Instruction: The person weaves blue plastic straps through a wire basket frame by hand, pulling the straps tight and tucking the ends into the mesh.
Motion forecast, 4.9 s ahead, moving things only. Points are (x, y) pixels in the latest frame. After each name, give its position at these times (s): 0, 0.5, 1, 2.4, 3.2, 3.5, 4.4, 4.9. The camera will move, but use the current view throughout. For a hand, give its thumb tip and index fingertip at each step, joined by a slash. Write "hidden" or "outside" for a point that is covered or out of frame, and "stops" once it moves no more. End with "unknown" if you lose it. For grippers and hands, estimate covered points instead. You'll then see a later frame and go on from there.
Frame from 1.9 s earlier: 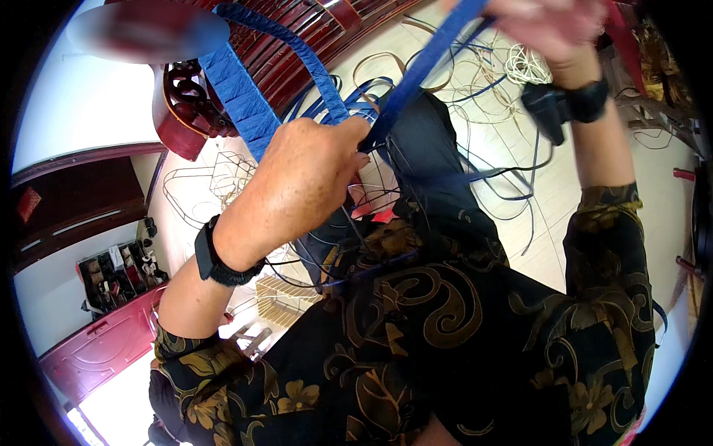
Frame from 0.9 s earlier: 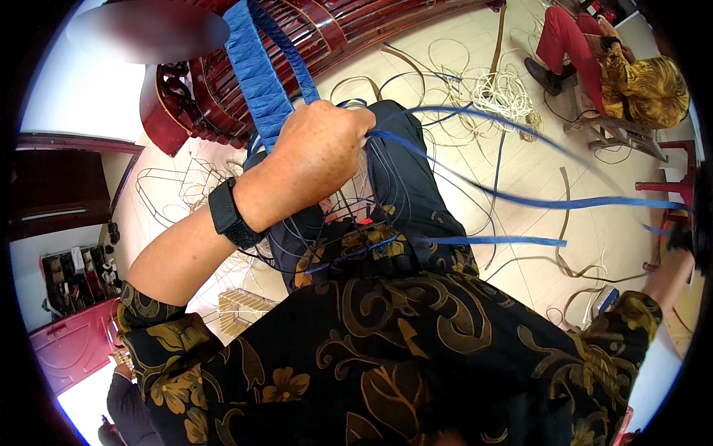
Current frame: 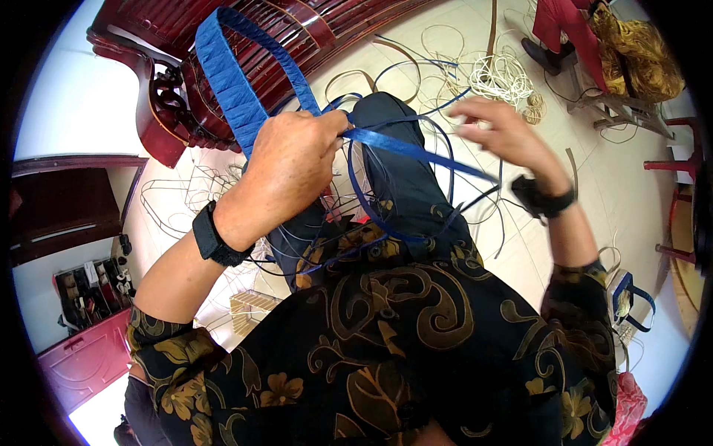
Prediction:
wire basket frame with blue-wrapped handle: (334, 184) (325, 184) (324, 187) (327, 183) (331, 173) (327, 168) (319, 171) (325, 179)
long blue plastic strap: (423, 154) (398, 152) (358, 137) (366, 153) (362, 167) (363, 162) (368, 81) (453, 112)
left hand: (332, 140)/(335, 135) (328, 140)/(332, 136) (329, 140)/(335, 134) (346, 141)/(334, 146) (332, 134)/(335, 131) (333, 138)/(337, 132) (338, 141)/(331, 140) (344, 136)/(343, 140)
right hand: (454, 131)/(447, 114) (537, 76)/(539, 77) (369, 145)/(387, 150) (383, 167)/(398, 179) (340, 119)/(321, 132) (342, 125)/(327, 145) (375, 75)/(383, 65) unknown

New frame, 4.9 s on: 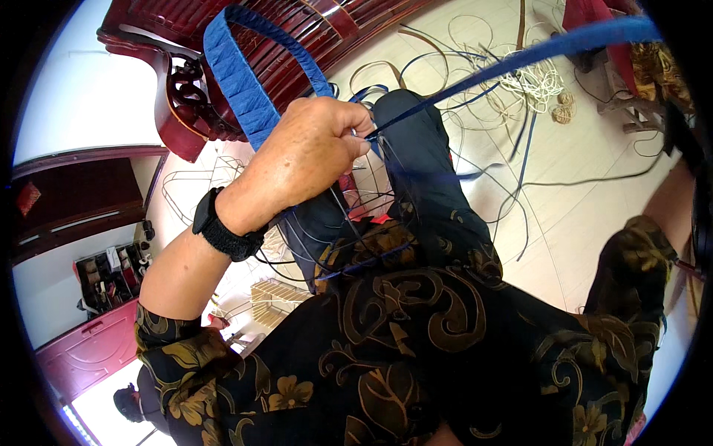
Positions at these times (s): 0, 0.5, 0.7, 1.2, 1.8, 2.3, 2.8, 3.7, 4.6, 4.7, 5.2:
wire basket frame with blue-wrapped handle: (340, 187) (342, 188) (343, 190) (340, 197) (339, 199) (345, 196) (342, 202) (337, 189) (333, 194) (334, 194) (329, 197)
long blue plastic strap: (481, 113) (519, 131) (528, 136) (400, 125) (422, 133) (467, 106) (410, 119) (382, 150) stops
left hand: (361, 142)/(360, 146) (364, 137)/(375, 135) (362, 141)/(372, 133) (363, 144)/(373, 127) (359, 143)/(375, 123) (366, 137)/(380, 122) (362, 145)/(373, 124) (353, 148)/(358, 148) (356, 144)/(364, 142) (348, 143)/(354, 140) (336, 160)/(320, 154)

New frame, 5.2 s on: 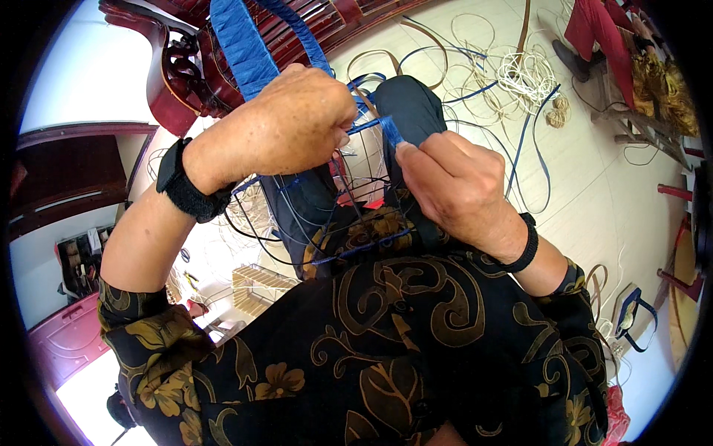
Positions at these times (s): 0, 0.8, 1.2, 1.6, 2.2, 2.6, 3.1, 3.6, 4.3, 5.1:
wire basket frame with blue-wrapped handle: (332, 173) (342, 166) (348, 166) (355, 171) (351, 168) (353, 165) (357, 164) (362, 161) (361, 160) (367, 162)
long blue plastic strap: (391, 132) (392, 137) (391, 146) (388, 164) (392, 168) (402, 153) (412, 143) (412, 140) (408, 108) (475, 165)
left hand: (343, 135)/(326, 127) (376, 127)/(357, 135) (377, 129)/(355, 131) (363, 121)/(355, 121) (353, 121)/(351, 113) (363, 118)/(356, 112) (365, 124)/(353, 119) (364, 129)/(350, 127) (365, 124)/(353, 127) (367, 117)/(366, 109)
right hand: (414, 170)/(410, 157) (417, 183)/(414, 173) (404, 192)/(408, 185) (388, 137)/(373, 149) (375, 142)/(364, 152) (405, 121)/(406, 119) (413, 98)/(416, 97) (410, 99)/(411, 97) (447, 99)/(450, 99) (643, 212)/(646, 205)

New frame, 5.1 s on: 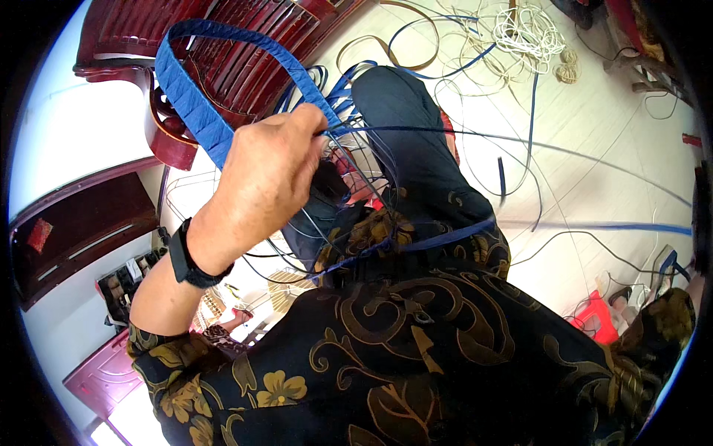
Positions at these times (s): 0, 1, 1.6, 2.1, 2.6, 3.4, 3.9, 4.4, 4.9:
wire basket frame with blue-wrapped handle: (329, 187) (317, 220) (310, 217) (312, 217) (318, 231) (267, 237) (262, 238) (256, 245) (253, 245)
long blue plastic strap: (490, 136) (354, 170) (302, 232) (303, 239) (309, 266) (285, 297) (282, 293) (293, 287) (274, 259)
left hand: (319, 140)/(316, 132) (271, 225)/(269, 221) (236, 254)/(236, 249) (240, 244)/(232, 234) (254, 257)/(234, 257) (259, 236)/(233, 240) (256, 228)/(235, 236) (255, 239)/(238, 242) (255, 246)/(239, 247)
right hand: (672, 173)/(674, 165) (404, 129)/(381, 97) (302, 185)/(309, 173) (313, 198)/(317, 190) (332, 233)/(335, 221) (282, 262)/(249, 240) (278, 246)/(259, 250) (289, 241)/(279, 248) (251, 252)/(277, 253)

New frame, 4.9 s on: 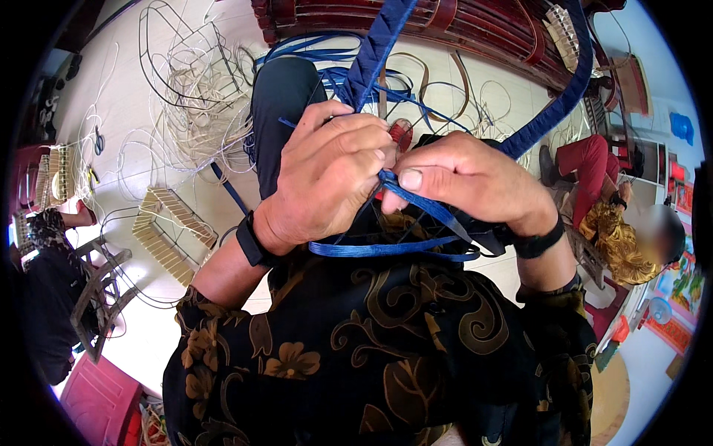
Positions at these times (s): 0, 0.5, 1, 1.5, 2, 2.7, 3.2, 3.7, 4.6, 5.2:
wire basket frame with blue-wrapped handle: (407, 173) (400, 174) (397, 177) (398, 179) (406, 177) (404, 177) (405, 173) (408, 173) (425, 174) (422, 176)
long blue plastic strap: (429, 210) (422, 205) (418, 242) (423, 209) (430, 205) (425, 215) (432, 221) (442, 209) (505, 203) (487, 181)
left hand: (378, 169)/(379, 158) (377, 172)/(374, 161) (375, 173)/(376, 159) (369, 172)/(371, 161) (373, 172)/(373, 159) (371, 170)/(368, 157) (378, 185)/(382, 166) (380, 152)/(378, 142) (406, 161)/(404, 149) (380, 144)/(386, 132)
right hand: (404, 181)/(396, 199) (393, 168)/(392, 203) (393, 176)/(395, 201) (406, 146)/(407, 176) (403, 173)/(401, 215) (395, 170)/(402, 174) (407, 191)/(434, 179) (438, 124)/(445, 110) (599, 260)/(604, 254) (577, 180)/(582, 169)

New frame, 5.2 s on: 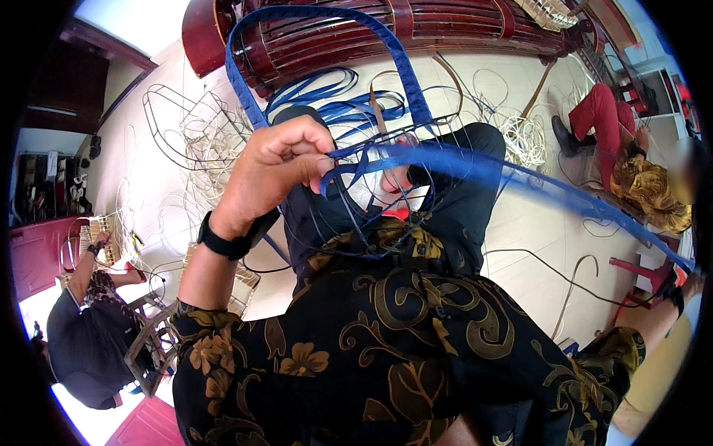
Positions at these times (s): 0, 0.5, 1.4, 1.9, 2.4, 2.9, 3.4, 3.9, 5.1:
long blue plastic strap: (490, 169) (392, 197) (379, 198) (364, 193) (391, 187) (423, 177) (433, 114) (364, 128) (479, 138)
left hand: (328, 162)/(328, 152) (333, 171)/(334, 163) (340, 186)/(343, 179) (322, 170)/(317, 162) (330, 145)/(327, 139) (335, 137)/(330, 138) (332, 137)/(328, 137) stops
right hand: (580, 136)/(581, 123) (449, 111)/(432, 94) (356, 133)/(365, 130) (375, 148)/(376, 127) (384, 226)/(385, 208) (391, 212)/(387, 205) (480, 94)/(456, 51) (396, 180)/(392, 156) (628, 215)/(634, 208)

